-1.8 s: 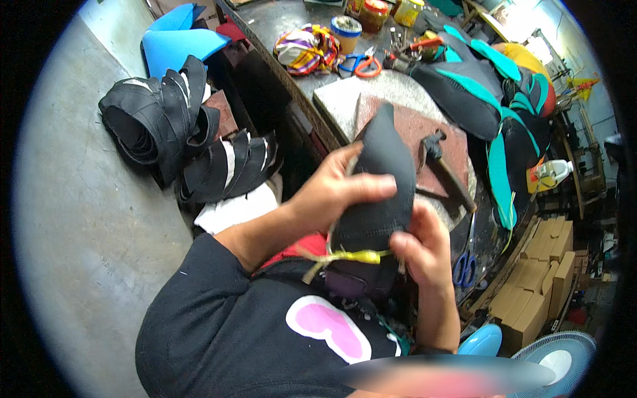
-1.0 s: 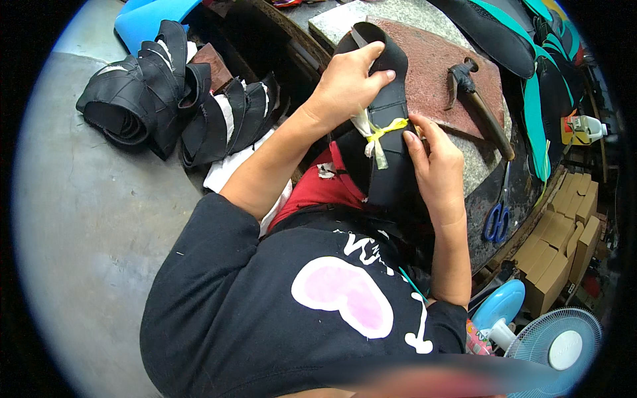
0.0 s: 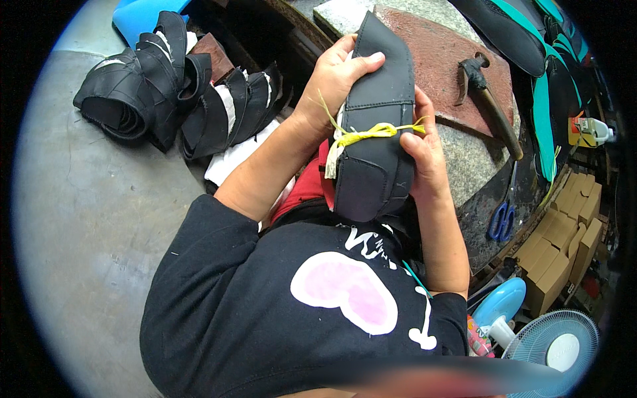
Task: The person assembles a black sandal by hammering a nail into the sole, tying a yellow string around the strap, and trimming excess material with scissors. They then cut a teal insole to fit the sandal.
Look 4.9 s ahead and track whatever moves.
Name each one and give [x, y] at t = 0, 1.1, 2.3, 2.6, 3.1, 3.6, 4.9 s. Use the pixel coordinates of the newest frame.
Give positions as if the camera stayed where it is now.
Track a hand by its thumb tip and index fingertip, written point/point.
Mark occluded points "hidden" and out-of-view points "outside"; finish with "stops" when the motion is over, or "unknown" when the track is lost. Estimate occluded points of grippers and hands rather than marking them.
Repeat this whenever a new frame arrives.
black shoe upper bundle tied with yellow string: [378, 119] [373, 102] [409, 108] [401, 98] [443, 106] [427, 93] [434, 95]
left hand: [380, 55]/[382, 43] [392, 77]/[389, 47] [398, 99]/[407, 41] [353, 54]/outside [446, 119]/[462, 94] [422, 52]/[437, 48] [456, 115]/[468, 69]
right hand: [403, 132]/[400, 87] [406, 121]/[421, 95] [449, 79]/[448, 78] [459, 78]/[458, 76] [507, 100]/[502, 93] [494, 121]/[498, 93] [517, 114]/[522, 102]

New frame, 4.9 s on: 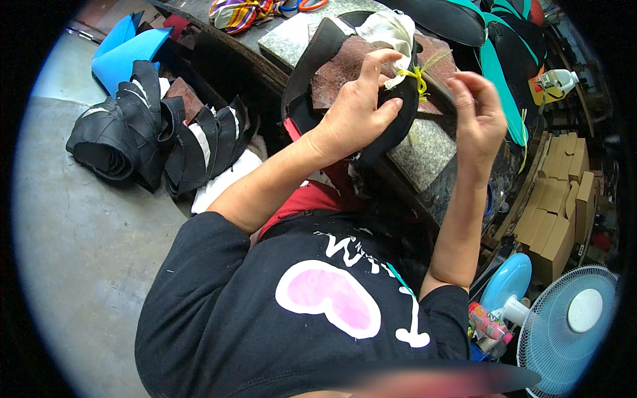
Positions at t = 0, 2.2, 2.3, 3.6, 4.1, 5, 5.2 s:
black shoe upper bundle tied with yellow string: [368, 90] [321, 145] [321, 146] [323, 135] [321, 114] [314, 100] [313, 102]
left hand: [394, 102]/[393, 56] [316, 128]/[323, 114] [314, 128]/[321, 113] [325, 100]/[323, 81] [327, 96]/[306, 55] [327, 102]/[330, 90] [326, 102]/[328, 89]
right hand: [452, 81]/[456, 69] [336, 126]/[342, 120] [334, 127]/[342, 120] [341, 121]/[345, 109] [426, 43]/[421, 42] outside outside

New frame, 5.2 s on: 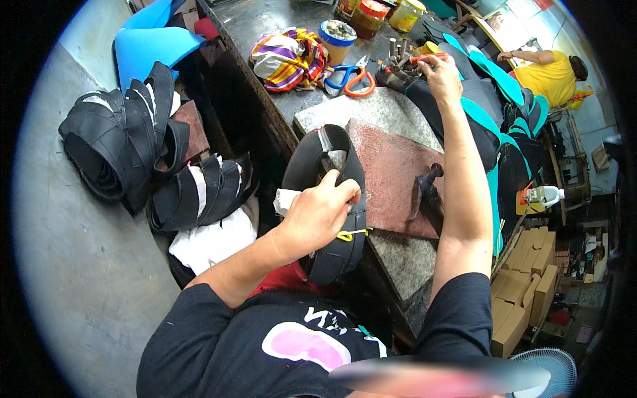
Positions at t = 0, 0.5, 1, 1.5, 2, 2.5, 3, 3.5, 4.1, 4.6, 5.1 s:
claw hammer with wooden handle: [431, 197] [431, 197] [431, 197] [431, 197] [431, 197] [439, 203] [509, 212] [507, 216] [465, 213] [436, 192] [433, 190]
thin metal punch: [423, 62] [409, 176] [381, 192] [381, 193] [377, 195] [374, 179] [378, 183] [378, 187] [378, 189] [372, 176] [503, 190]
left hand: [345, 207]/[352, 197] [348, 199]/[357, 182] [349, 198]/[365, 185] [349, 198]/[365, 185] [352, 198]/[365, 185] [369, 195]/[367, 182] [368, 196]/[366, 184] [369, 199]/[367, 188] [369, 201]/[369, 189] [367, 194]/[364, 183] [358, 204]/[360, 185]
right hand: [422, 57]/[425, 53] [441, 165]/[432, 159] [394, 184]/[396, 179] [394, 184]/[398, 179] [387, 185]/[392, 181] [427, 197]/[441, 177] [484, 241]/[487, 207] [480, 246]/[495, 219] [464, 237]/[477, 209] [433, 200]/[439, 181] [491, 174]/[473, 165]

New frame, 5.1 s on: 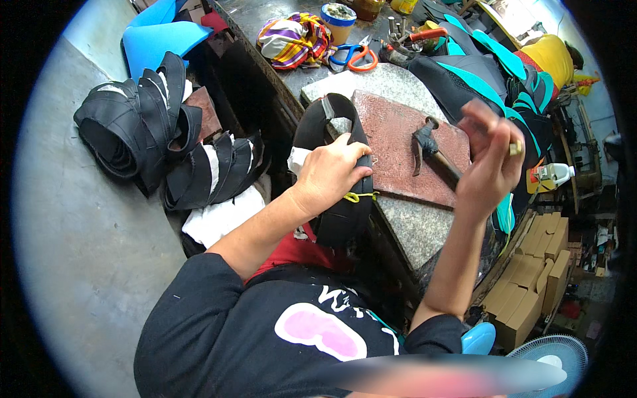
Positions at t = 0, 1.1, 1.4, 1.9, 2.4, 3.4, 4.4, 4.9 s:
black shoe upper bundle tied with yellow string: [338, 169] [327, 170] [326, 170] [318, 163] [284, 186] [273, 139] [267, 132] [278, 127]
thin metal punch: [506, 147] hidden hidden [415, 82] [421, 80] [435, 51] [415, 39] hidden
left hand: [365, 171]/[366, 153] [334, 153]/[341, 139] [330, 153]/[338, 139] [309, 133]/[295, 109] [257, 111]/[270, 104] [241, 118]/[251, 101] [241, 131]/[247, 111] [238, 101]/[237, 81]
right hand: [492, 131]/[474, 125] [419, 28]/[417, 23] [411, 34]/[410, 23] [420, 91]/[431, 88] [425, 96]/[430, 92] [437, 57]/[443, 55] [417, 34]/[424, 33] [413, 54]/[417, 46]

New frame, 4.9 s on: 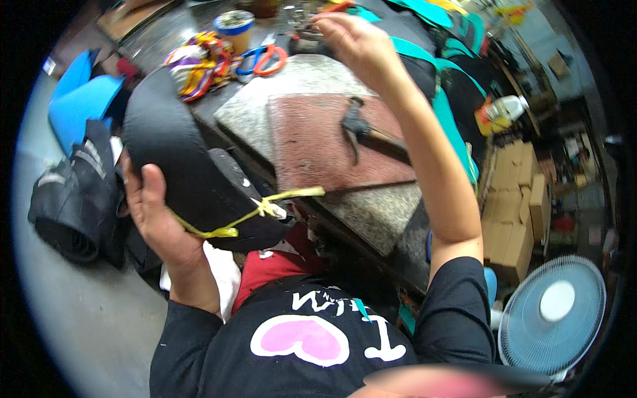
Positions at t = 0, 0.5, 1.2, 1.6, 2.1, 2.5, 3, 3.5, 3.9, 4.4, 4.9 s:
black shoe upper bundle tied with yellow string: [194, 174] [347, 174] [384, 186] [357, 185] [335, 153] [222, 16] [192, 42] [202, 0] [367, 89] [352, 105] [352, 105]
claw hammer with wooden handle: [378, 137] [378, 137] [378, 137] [378, 137] [378, 137] [378, 137] [378, 137] [378, 137] [378, 137] [378, 137] [404, 152]
reddish-brown rectangular board: [340, 141] [340, 141] [340, 141] [340, 141] [340, 141] [340, 141] [340, 141] [340, 141] [340, 141] [337, 144] [321, 147]
left hand: [146, 167]/[142, 141] [329, 217]/[316, 172] [314, 133]/[300, 98] [312, 127]/[352, 130] [309, 136]/[313, 109] [134, 11]/[156, 3] [206, 32]/[191, 29] outside [364, 107]/[368, 86] [330, 146]/[286, 90] [300, 169]/[263, 110]
right hand: [315, 40]/[319, 29] [346, 227]/[369, 184] [393, 250]/[405, 228] [378, 245]/[392, 225] [353, 248]/[377, 205] [359, 236]/[379, 204] [353, 235]/[367, 209] [349, 237]/[363, 212] [349, 236]/[364, 212] [389, 188]/[398, 168] [403, 166]/[412, 152]

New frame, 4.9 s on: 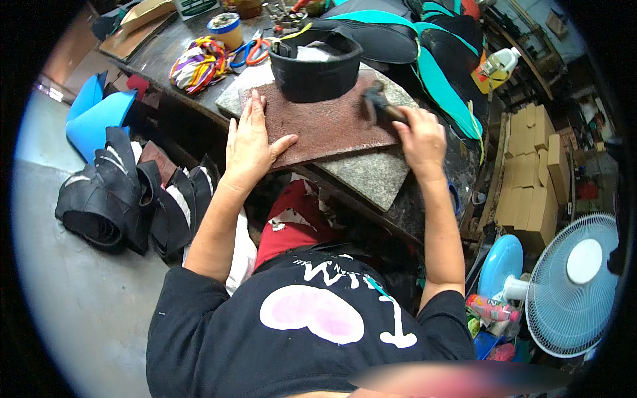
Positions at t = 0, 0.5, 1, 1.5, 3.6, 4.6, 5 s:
black shoe upper bundle tied with yellow string: [315, 66] [315, 66] [386, 56] [568, 155] [553, 192] stops
claw hammer with wooden handle: [396, 112] [421, 107] [427, 113] [432, 119] [432, 119] [432, 119] hidden
reddish-brown rectangular board: [320, 121] [308, 121] [329, 126] [335, 117] [157, 84] [185, 51] [185, 51]
black and teal shoe upper pieces: [373, 35] [373, 35] [373, 35] [373, 35] [373, 35] [389, 16] [326, 104]
left hand: [295, 137]/[255, 92] [293, 140]/[260, 99] [316, 162]/[308, 119] [312, 166]/[306, 122] [139, 106]/[145, 109] [368, 67]/[360, 16] [347, 151]/[344, 93]
right hand: [396, 124]/[403, 110] [414, 103]/[422, 85] [396, 59]/[405, 48] [574, 159]/[575, 162] [316, 127]/[315, 100] [438, 27]/[423, 4] [429, 152]/[432, 128]

